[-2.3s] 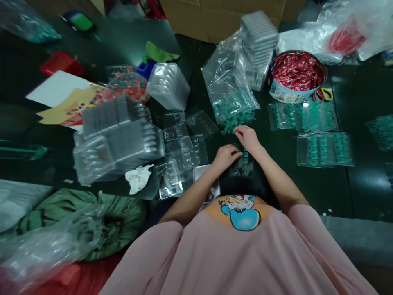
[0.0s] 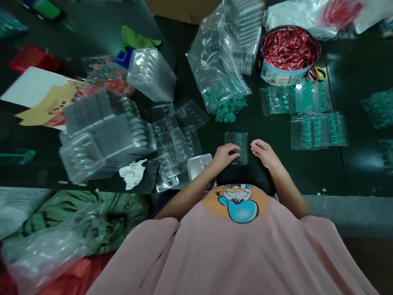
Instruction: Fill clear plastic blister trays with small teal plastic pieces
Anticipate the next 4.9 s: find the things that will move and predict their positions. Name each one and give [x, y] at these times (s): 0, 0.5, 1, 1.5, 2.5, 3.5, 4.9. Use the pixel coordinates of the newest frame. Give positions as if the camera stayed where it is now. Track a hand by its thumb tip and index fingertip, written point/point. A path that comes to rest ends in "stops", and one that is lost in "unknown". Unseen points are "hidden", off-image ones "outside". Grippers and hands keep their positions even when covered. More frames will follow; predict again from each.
small teal plastic piece: hidden hidden [233, 118] [232, 121] [224, 113] [224, 121] [225, 123]
left hand: [240, 155]/[241, 151] [240, 157]/[242, 155] [238, 151]/[239, 146] [232, 127]/[231, 116] [221, 123]/[221, 113] [220, 123]/[221, 116] [225, 129]/[223, 128]
right hand: [251, 145]/[252, 147] [250, 142]/[250, 143] [233, 120]/[233, 118] [233, 122]/[236, 124] [232, 116]/[229, 112] [226, 122]/[227, 120] [227, 124]/[226, 121]

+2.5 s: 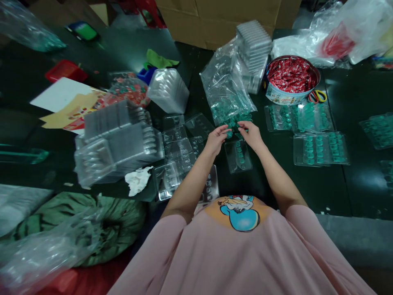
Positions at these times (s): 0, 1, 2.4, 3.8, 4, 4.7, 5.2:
small teal plastic piece: [232, 127] [232, 134] [233, 137] [238, 134] [239, 136] [236, 137] [236, 136]
left hand: [228, 136]/[228, 127] [228, 135]/[229, 129] [232, 141]/[231, 141] [234, 141]/[235, 137] [239, 138]/[238, 134] [233, 134]/[230, 130] [229, 134]/[227, 128]
right hand: [239, 129]/[236, 126] [233, 135]/[234, 134] [235, 137]/[234, 135] [243, 134]/[243, 131] [241, 137]/[240, 134] [239, 141]/[238, 139] [242, 138]/[242, 134]

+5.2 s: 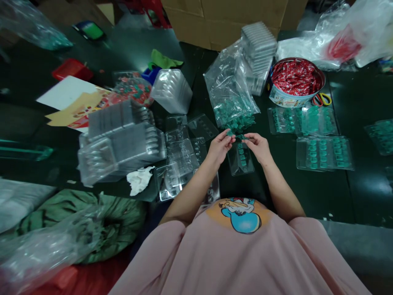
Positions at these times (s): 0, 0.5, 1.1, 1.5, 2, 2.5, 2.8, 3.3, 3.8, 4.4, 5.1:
small teal plastic piece: [239, 138] [239, 139] [239, 142] [236, 139] [236, 142] [240, 145] [239, 146] [238, 145] [241, 145] [238, 142] [242, 147]
left hand: [232, 136]/[230, 130] [238, 143]/[237, 135] [239, 147]/[239, 139] [236, 144]/[235, 137] [235, 144]/[233, 137] [241, 152]/[238, 133] [239, 154]/[240, 135] [239, 149]/[236, 140] [241, 145]/[239, 143] [236, 141]/[235, 138] [241, 150]/[240, 146]
right hand: [245, 141]/[245, 136] [244, 139]/[244, 136] [242, 140]/[245, 137] [239, 145]/[240, 140] [239, 145]/[241, 140] [246, 143]/[243, 139] [241, 147]/[237, 145] [241, 145]/[240, 147] [243, 142]/[239, 144] [244, 145]/[243, 142] [244, 148]/[240, 149]

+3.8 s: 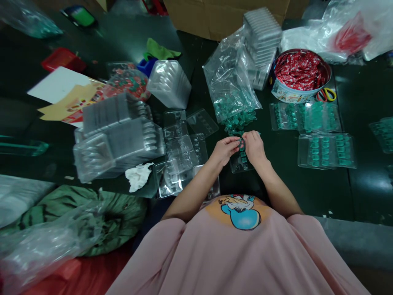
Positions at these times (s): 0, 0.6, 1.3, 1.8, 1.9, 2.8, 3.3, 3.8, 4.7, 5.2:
clear blister tray with teal pieces: [241, 158] [241, 158] [241, 158] [241, 158] [241, 158] [242, 153] [241, 154] [255, 157] [298, 150] [298, 150]
small teal plastic piece: [242, 142] [238, 139] [242, 144] [242, 143] [242, 145] [246, 163] [246, 164] hidden hidden hidden
small teal plastic piece: [258, 133] [258, 133] [258, 133] [258, 133] [258, 133] [258, 133] [258, 133] [258, 133] [258, 132] [246, 146]
left hand: [242, 142]/[240, 140] [236, 138]/[236, 135] [242, 147]/[241, 143] [241, 145]/[238, 142] [242, 146]/[239, 144] [247, 166]/[249, 163] [248, 168]/[249, 169] [258, 180]/[262, 178] [236, 150]/[238, 147] [245, 148]/[247, 142]
right hand: [244, 138]/[240, 140] [245, 141]/[243, 139] [244, 144]/[241, 146] [246, 142]/[242, 141] [245, 143]/[241, 144] [262, 146]/[260, 147] [259, 148]/[256, 148] [270, 156]/[265, 155] [258, 135]/[255, 132] [247, 144]/[245, 144]

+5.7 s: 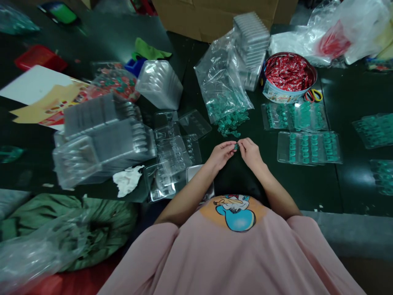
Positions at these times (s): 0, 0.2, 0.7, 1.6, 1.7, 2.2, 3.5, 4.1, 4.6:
thin stack of clear blister trays: [201, 182] [201, 182] [201, 182] [201, 182] [201, 182] [213, 181] [239, 154] stops
single clear blister tray: hidden hidden hidden hidden hidden [214, 180] [239, 154] stops
small teal plastic piece: [236, 147] [232, 147] [233, 149] [221, 142] [218, 142] [210, 142] [236, 152] [235, 152] [237, 156]
left hand: [236, 146]/[235, 143] [232, 145]/[232, 144] [232, 147]/[231, 145] [220, 143]/[219, 140] [217, 143]/[216, 139] [208, 142]/[209, 139] [235, 152]/[233, 147] [234, 153]/[233, 148] [238, 155]/[237, 154]
right hand: [241, 143]/[237, 145] [244, 141]/[241, 143] [237, 147]/[233, 147] [226, 159]/[222, 157] [220, 168]/[216, 167] [228, 178]/[225, 173] [241, 149]/[237, 151] [243, 151]/[242, 149] [238, 153]/[235, 157]

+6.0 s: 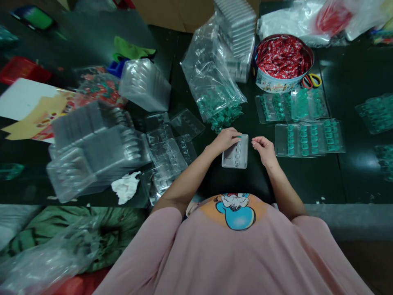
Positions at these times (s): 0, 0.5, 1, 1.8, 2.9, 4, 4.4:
thin stack of clear blister trays: [235, 151] [235, 152] [234, 154] [229, 154] [234, 154] [237, 167] [217, 156]
single clear blister tray: [235, 151] [235, 152] [234, 154] [229, 154] [234, 154] [237, 167] [245, 148]
small teal plastic piece: [239, 138] [240, 139] [238, 143] [234, 141] [236, 142] [236, 151] [253, 138]
left hand: [240, 140]/[245, 136] [239, 140]/[244, 135] [238, 145]/[239, 143] [43, 39]/[72, 72] [221, 148]/[224, 138] [224, 150]/[227, 147] [203, 146]/[205, 141]
right hand: [252, 142]/[252, 141] [251, 140]/[251, 137] [239, 143]/[243, 141] [240, 143]/[239, 139] [235, 134]/[234, 134] [242, 147]/[239, 150] [256, 137]/[256, 137]

